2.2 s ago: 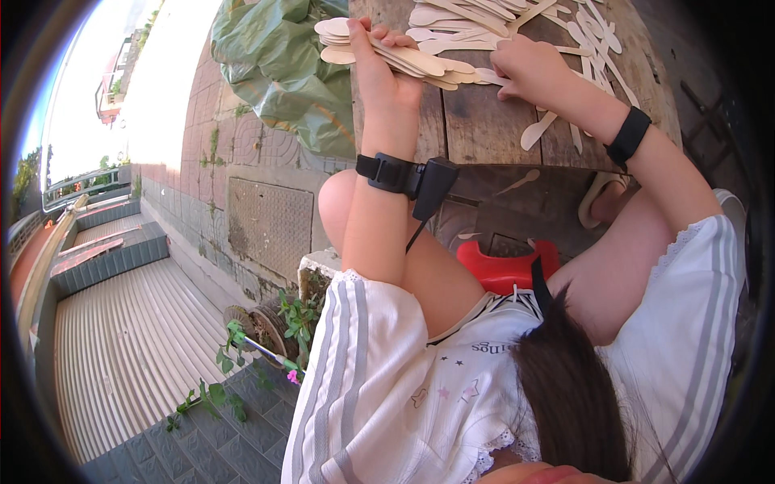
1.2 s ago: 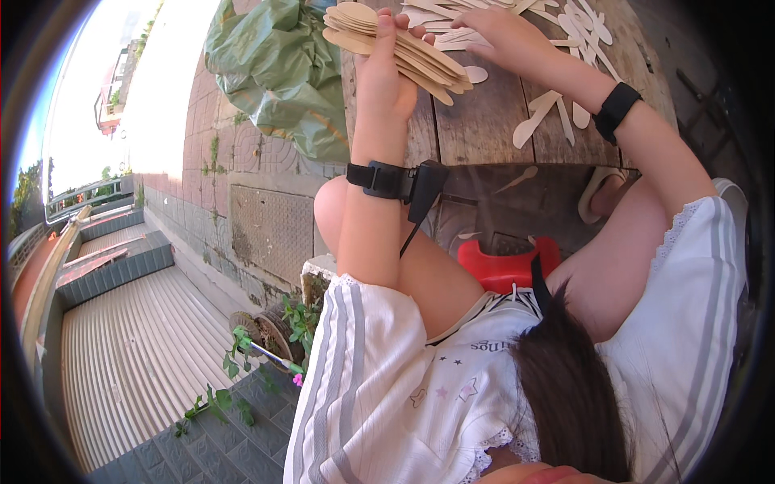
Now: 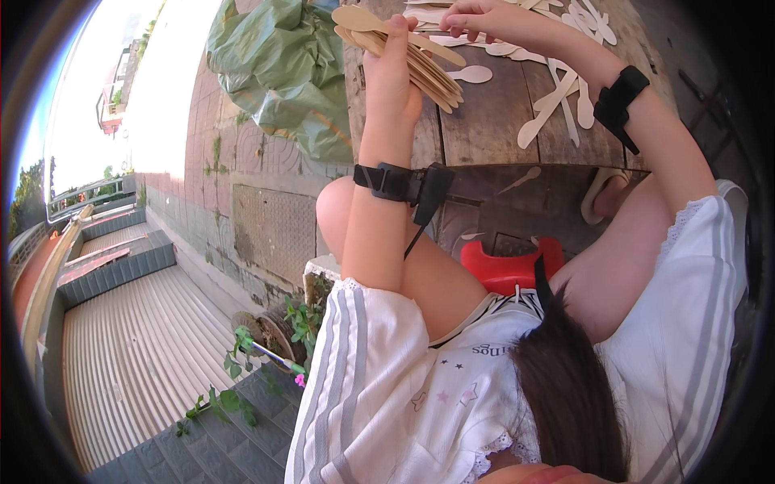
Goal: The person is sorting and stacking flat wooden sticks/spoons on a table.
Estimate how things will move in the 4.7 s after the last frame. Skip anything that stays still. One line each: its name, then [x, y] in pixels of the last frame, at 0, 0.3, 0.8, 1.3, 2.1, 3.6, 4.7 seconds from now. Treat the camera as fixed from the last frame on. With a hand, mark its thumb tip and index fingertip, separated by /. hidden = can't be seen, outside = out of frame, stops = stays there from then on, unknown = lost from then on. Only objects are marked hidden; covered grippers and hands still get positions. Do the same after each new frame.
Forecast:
bundle of wooden spoons: [402, 58] [402, 58] [407, 57] [382, 67] [395, 70] [407, 67] [390, 56]
flat wooden spoon: hidden [448, 42] [455, 46] [436, 10] hidden hidden hidden
flat wooden spoon: hidden hidden hidden [440, 41] [440, 41] [444, 44] [395, 17]
left hand: [395, 21]/[404, 25] [390, 20]/[400, 34] [412, 25]/[400, 17] [370, 28]/[365, 32] [385, 34]/[384, 29] [369, 26]/[405, 27] [376, 22]/[386, 15]
right hand: [448, 31]/[446, 33] [478, 45]/[471, 31] [479, 51]/[469, 45] [461, 23]/[462, 26] outside [478, 52]/[471, 43] [425, 26]/[420, 27]

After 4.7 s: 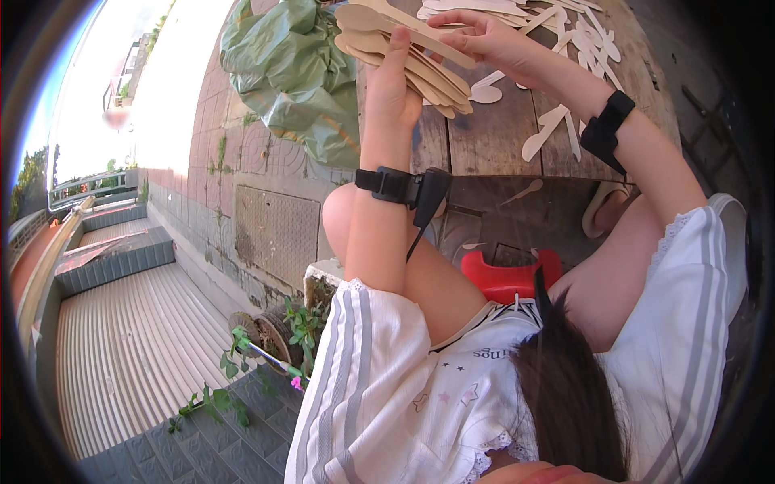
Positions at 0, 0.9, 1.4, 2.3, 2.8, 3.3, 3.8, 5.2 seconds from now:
bundle of wooden spoons: [406, 65] [404, 57] [398, 63] [394, 89] [396, 63] [422, 71] [434, 72] [428, 68]
flat wooden spoon: hidden hidden hidden [454, 38] [430, 20] [450, 68] [448, 77] hidden
left hand: [394, 31]/[404, 25] [398, 31]/[405, 33] [399, 35]/[408, 39] [367, 54]/[371, 52] [389, 34]/[393, 29] [429, 46]/[435, 31] [429, 40]/[446, 30] [436, 45]/[436, 39]
right hand: [440, 38]/[435, 39] [441, 60]/[438, 49] [431, 69]/[434, 60] [495, 49]/[496, 41] [471, 12]/[472, 6] [425, 28]/[427, 19] [446, 19]/[447, 17] [445, 5]/outside

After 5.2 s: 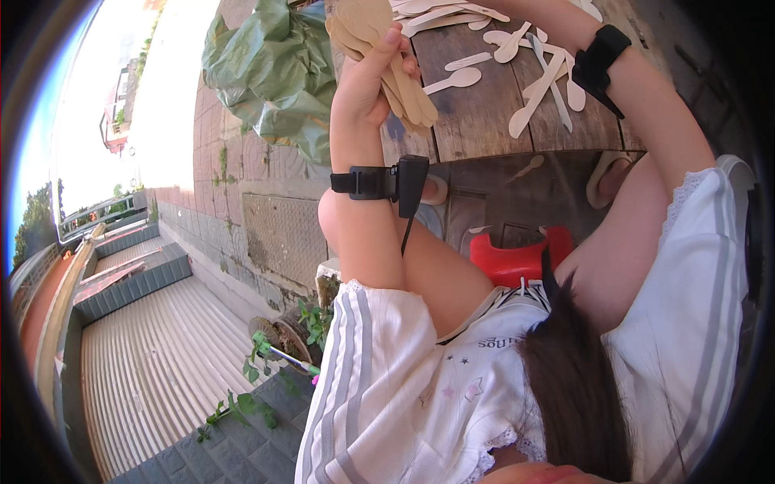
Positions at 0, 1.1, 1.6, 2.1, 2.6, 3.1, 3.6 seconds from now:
bundle of wooden spoons: [385, 60] [379, 52] [391, 47] [372, 55] [382, 49] [369, 52] [374, 52]
flat wooden spoon: hidden outside [393, 31] hidden hidden hidden hidden
flat wooden spoon: hidden hidden hidden [424, 6] [379, 33] hidden hidden
left hand: [387, 36]/[390, 30] [379, 20]/[389, 18] [385, 12]/[396, 13] [354, 26]/[365, 28] [359, 23]/[371, 10] [350, 21]/[357, 16] [358, 22]/[360, 21]
right hand: outside outside [447, 3]/outside [435, 10]/[442, 10] [396, 31]/[412, 43] [463, 20]/[465, 16] outside

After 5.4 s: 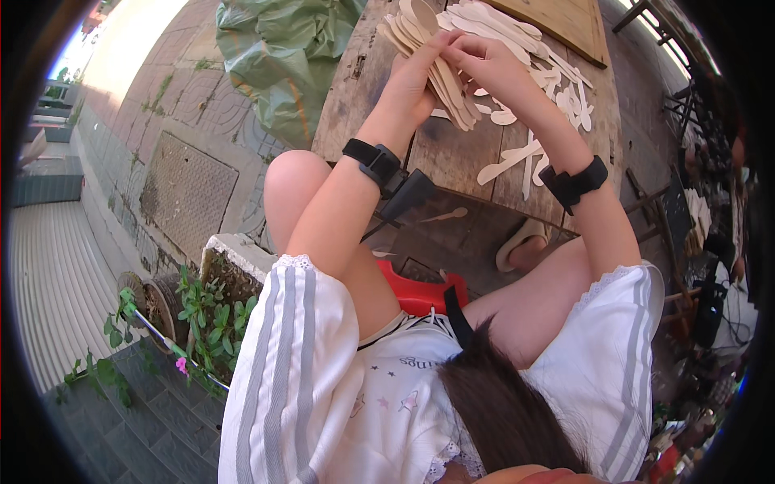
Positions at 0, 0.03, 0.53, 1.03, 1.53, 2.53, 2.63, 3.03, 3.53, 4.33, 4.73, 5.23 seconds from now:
bundle of wooden spoons: [430, 65] [427, 63] [418, 57] [439, 78] [445, 81] [433, 78] [427, 77] [411, 67] [415, 66] [403, 64] [405, 66] [404, 54]
flat wooden spoon: hidden hidden hidden [469, 61] [463, 44] hidden hidden hidden hidden hidden hidden hidden
flat wooden spoon: hidden hidden hidden hidden hidden hidden hidden [476, 84] [452, 56] hidden hidden hidden
flat wooden spoon: hidden hidden hidden hidden hidden hidden hidden hidden hidden hidden [470, 79] [481, 59]
left hand: [442, 36]/[451, 32] [437, 33]/[448, 31] [421, 22]/[422, 33] [457, 51]/[460, 54] [469, 63]/[471, 60] [440, 47]/[445, 49] [437, 43]/[438, 49] [410, 30]/[415, 34] [423, 34]/[426, 29] [426, 37]/[422, 36] [413, 30]/[418, 39] [412, 21]/[416, 18]
right hand: [448, 49]/[447, 62] [450, 45]/[445, 58] [507, 84]/[507, 78] [490, 72]/[483, 66] [490, 24]/[490, 23] [472, 39]/[464, 31] [491, 55]/[485, 47] [492, 77]/[494, 73] [455, 54]/[445, 60] [435, 73]/[436, 55] [486, 84]/[490, 80] [504, 36]/[502, 38]

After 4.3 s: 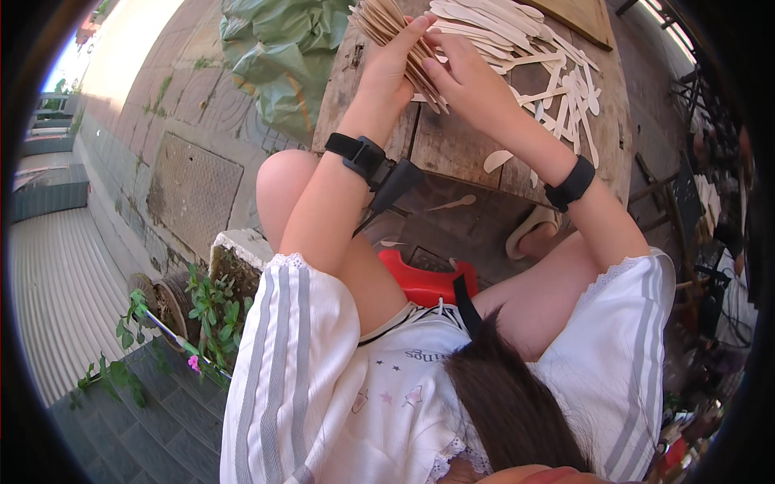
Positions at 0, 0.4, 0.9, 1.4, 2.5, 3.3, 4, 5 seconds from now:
bundle of wooden spoons: [401, 51] [403, 53] [402, 40] [422, 52] [416, 38] [399, 44] [401, 32] [380, 38]
flat wooden spoon: hidden [473, 63] [482, 43] [568, 73] hidden hidden hidden hidden
flat wooden utensil: hidden hidden hidden hidden hidden [487, 77] [482, 72] [622, 156]
left hand: [423, 22]/[419, 21] [409, 16]/[415, 24] [407, 6]/[412, 4] [446, 21]/[452, 16] [433, 4]/[434, 8] [395, 4]/[398, 7] [405, 0]/outside [368, 3]/outside
right hand: [435, 58]/[435, 40] [489, 68]/[493, 64] [505, 19]/[503, 20] [549, 16]/[553, 29] [682, 256]/[690, 240] [503, 68]/[506, 68] [477, 36]/[473, 47] [640, 141]/[624, 147]

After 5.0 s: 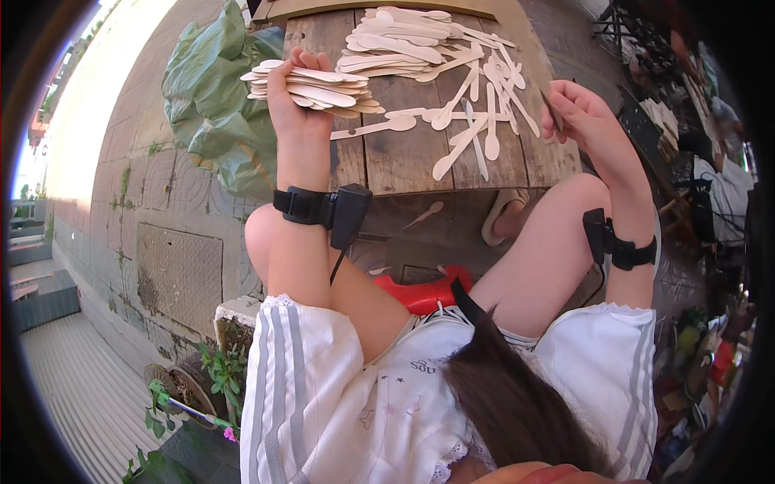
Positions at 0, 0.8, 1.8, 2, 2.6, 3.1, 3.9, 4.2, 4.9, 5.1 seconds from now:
bundle of wooden spoons: [312, 88] [288, 88] [342, 83] [340, 87] [358, 93] [393, 109] [328, 94] [337, 91] [373, 104] [353, 96]
flat wooden knife: hidden hidden [427, 27] [378, 53] hidden hidden hidden hidden hidden hidden
flat wooden spoon: hidden hidden [396, 52] [388, 52] [423, 118] [406, 123] hidden hidden hidden hidden
left hand: [293, 59]/[297, 52] [257, 62]/[259, 60] [335, 52]/[340, 51] [343, 58]/[346, 57] [382, 76]/[379, 69] [414, 91]/[419, 88] [338, 65]/[331, 60] [361, 73]/[352, 67] [393, 89]/[395, 82] [371, 74]/[370, 66]
right hand: [566, 99]/[554, 110] [475, 61]/[470, 38] [450, 43]/[439, 42] [438, 51]/[430, 54] [435, 72]/[427, 64] [424, 70]/[420, 61] [410, 108]/[411, 98] [401, 86]/[403, 80] [402, 64]/[401, 55] [405, 85]/[404, 74]

